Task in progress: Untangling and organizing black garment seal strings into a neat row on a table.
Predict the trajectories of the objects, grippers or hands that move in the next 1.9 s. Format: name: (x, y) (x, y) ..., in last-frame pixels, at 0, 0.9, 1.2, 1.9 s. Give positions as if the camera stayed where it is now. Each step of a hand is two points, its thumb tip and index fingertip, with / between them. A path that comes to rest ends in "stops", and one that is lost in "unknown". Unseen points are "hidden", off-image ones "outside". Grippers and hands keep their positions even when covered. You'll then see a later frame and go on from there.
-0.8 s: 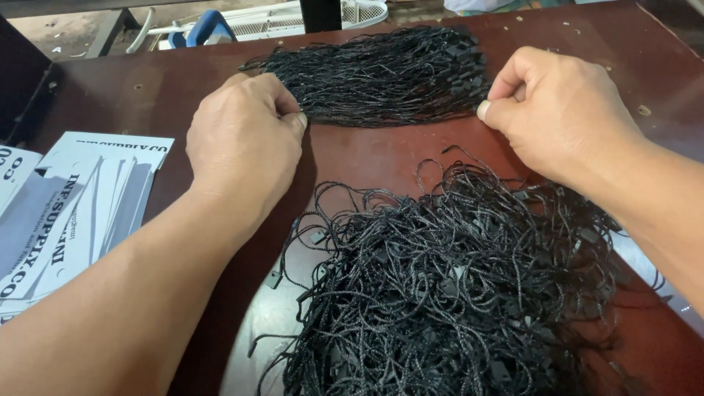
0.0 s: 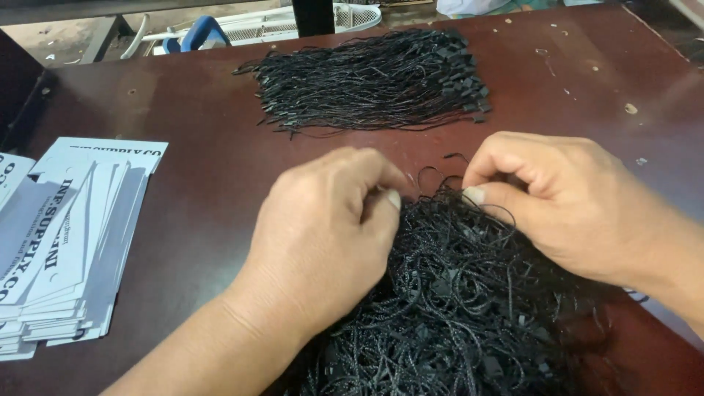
left hand: (383, 194)/(400, 197) (366, 213)/(372, 219) (370, 220)/(359, 221) (397, 183)/(378, 181)
right hand: (477, 192)/(479, 210) (480, 205)/(469, 197) (484, 206)/(473, 200) (412, 215)/(420, 204)

